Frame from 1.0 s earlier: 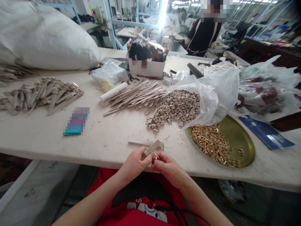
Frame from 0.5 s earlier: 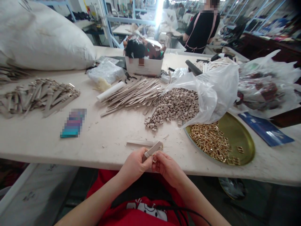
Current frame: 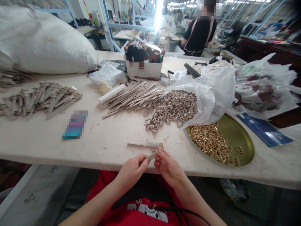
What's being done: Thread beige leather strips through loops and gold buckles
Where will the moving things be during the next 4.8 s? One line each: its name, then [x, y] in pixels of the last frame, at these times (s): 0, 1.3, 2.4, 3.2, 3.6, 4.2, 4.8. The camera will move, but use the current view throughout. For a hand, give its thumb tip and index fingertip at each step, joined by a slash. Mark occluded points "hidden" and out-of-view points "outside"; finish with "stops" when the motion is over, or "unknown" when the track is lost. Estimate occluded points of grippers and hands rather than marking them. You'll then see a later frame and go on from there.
beige leather strip: [149, 159] [149, 162] [149, 150] [147, 155] [150, 163] [148, 165] [150, 168]
gold buckle: [156, 152] [148, 162] hidden hidden [151, 161] [156, 161] [162, 162]
small beige loop: hidden hidden [170, 121] [153, 151] [154, 164] [154, 166] [152, 168]
left hand: [149, 160]/[149, 166] [152, 165]/[147, 168] [156, 150]/[152, 155] [152, 157]/[152, 161] [152, 165]/[152, 160] [152, 168]/[148, 167] [153, 171]/[150, 167]
right hand: [158, 152]/[158, 150] [153, 162]/[151, 165] [169, 124]/[167, 124] [154, 152]/[154, 150] [160, 158]/[154, 164] [155, 165]/[154, 167] [154, 164]/[154, 163]

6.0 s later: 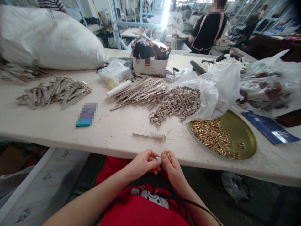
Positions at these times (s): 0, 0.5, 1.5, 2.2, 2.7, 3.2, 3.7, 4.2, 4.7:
beige leather strip: [156, 160] [158, 166] [142, 129] [132, 134] stops
gold buckle: [168, 156] [170, 163] [151, 131] [148, 129] stops
small beige loop: [159, 159] [161, 167] hidden [143, 128] stops
beige leather strip: hidden hidden hidden hidden hidden [132, 85] [144, 117] [146, 138] [148, 146]
left hand: [162, 161]/[158, 161] [163, 170]/[157, 178] [139, 132]/[145, 127] [135, 113]/[136, 108] [134, 91]/[133, 88] [134, 87]/[134, 89] [142, 114]/[140, 116] [143, 136]/[144, 134] [147, 137]/[147, 136]
right hand: [163, 155]/[161, 158] [165, 163]/[160, 162] [155, 134]/[155, 125] [198, 119]/[195, 120] unknown

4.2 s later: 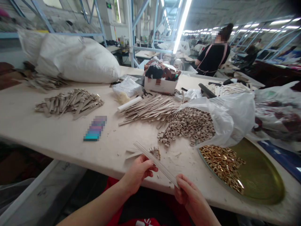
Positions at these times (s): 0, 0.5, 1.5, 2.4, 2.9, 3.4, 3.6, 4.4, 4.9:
beige leather strip: [158, 164] [159, 174] [155, 183] [161, 170] [161, 176] [164, 180] [164, 178] [158, 164] [158, 162]
small beige loop: hidden hidden [193, 138] [172, 164] [171, 174] [170, 178] [168, 177] hidden hidden
small beige loop: hidden hidden hidden hidden hidden hidden hidden [168, 143] [169, 157]
left hand: [155, 162]/[155, 159] [159, 163]/[158, 162] [165, 171]/[167, 172] [160, 170]/[159, 178] [162, 176]/[157, 185] [167, 180]/[165, 189] [166, 178]/[164, 187] [158, 164]/[158, 171] [158, 163]/[158, 170]
right hand: [176, 177]/[178, 186] [166, 197]/[171, 205] [196, 144]/[192, 145] [172, 165]/[172, 161] [171, 175]/[173, 172] [170, 178]/[170, 175] [169, 177]/[169, 175] [170, 146]/[169, 145] [167, 159]/[169, 158]

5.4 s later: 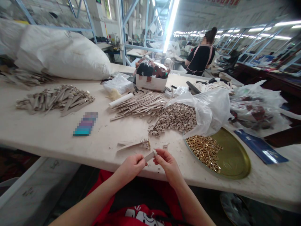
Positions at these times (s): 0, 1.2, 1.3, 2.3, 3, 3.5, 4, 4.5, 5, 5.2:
beige leather strip: [146, 159] [154, 158] [149, 154] [151, 158] [150, 155] [149, 159] [150, 165] [151, 166] stops
gold buckle: hidden hidden hidden [158, 162] [155, 158] [159, 152] [150, 163] [150, 163] [150, 164] [148, 166]
left hand: [146, 161]/[146, 167] [155, 159]/[156, 154] [153, 156]/[153, 160] [157, 161]/[156, 164] [153, 159]/[154, 161] [150, 159]/[148, 167] [152, 165]/[150, 171] [151, 165]/[148, 172] [153, 166]/[149, 172] [155, 167]/[150, 172]
right hand: [156, 155]/[155, 151] [155, 161]/[153, 159] [168, 157]/[167, 155] [158, 161]/[158, 159] [155, 161]/[154, 157] [161, 154]/[162, 151] [154, 164]/[154, 168] [154, 167]/[155, 170] [155, 168]/[157, 171] [153, 165]/[155, 167]

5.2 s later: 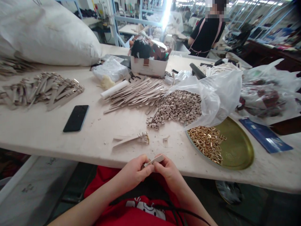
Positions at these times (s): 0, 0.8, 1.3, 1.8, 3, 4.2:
beige leather strip: [150, 163] [145, 156] [147, 164] [143, 173] [147, 163] [146, 170]
gold buckle: [145, 164] hidden hidden hidden [143, 161] [152, 167]
small beige loop: [165, 140] [161, 144] [153, 159] [154, 168] [152, 163] [154, 176]
left hand: [154, 166]/[148, 171] [150, 155]/[147, 160] [151, 165]/[150, 172] [155, 172]/[153, 178] [145, 164]/[149, 157] [152, 175]/[148, 174]
right hand: [152, 163]/[154, 165] [161, 144]/[160, 147] [155, 160]/[149, 156] [157, 158]/[148, 159] [160, 160]/[156, 166] [152, 170]/[152, 166]

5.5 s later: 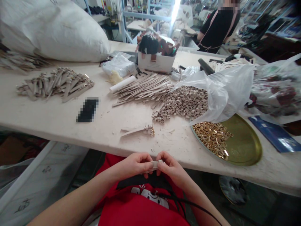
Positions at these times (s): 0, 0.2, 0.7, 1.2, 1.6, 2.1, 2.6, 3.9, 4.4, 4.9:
beige leather strip: [151, 166] [147, 166] [147, 172] [146, 181] [147, 175] [147, 155] [136, 132] [138, 128] stops
gold buckle: [161, 162] [161, 161] [162, 168] [159, 177] [160, 171] [157, 151] [154, 136] stops
small beige loop: [154, 166] [147, 167] [151, 171] [150, 179] [150, 173] [149, 154] [146, 133] [150, 134] hidden hidden
small beige loop: hidden [150, 166] [153, 171] [151, 180] [151, 173] [150, 152] [149, 136] [153, 135] hidden hidden
small beige loop: [157, 164] [154, 163] hidden hidden hidden hidden [151, 136] [155, 136] hidden hidden
beige leather strip: hidden hidden hidden hidden hidden hidden hidden [156, 153] [154, 133] [142, 154]
left hand: [156, 166]/[152, 169] [150, 171]/[150, 169] [151, 171]/[150, 171] [149, 179]/[152, 178] [152, 174]/[149, 177] [148, 156]/[147, 160] [128, 102]/[128, 103] [139, 168]/[147, 162] [157, 133]/[157, 132] [158, 137]/[155, 139]
right hand: [157, 164]/[159, 163] [158, 162]/[158, 161] [157, 169]/[156, 170] [158, 179]/[155, 180] [156, 171]/[154, 172] [155, 154]/[153, 154] [157, 133]/[156, 131] [185, 136]/[174, 136] [158, 149]/[158, 154] [183, 115]/[181, 112]

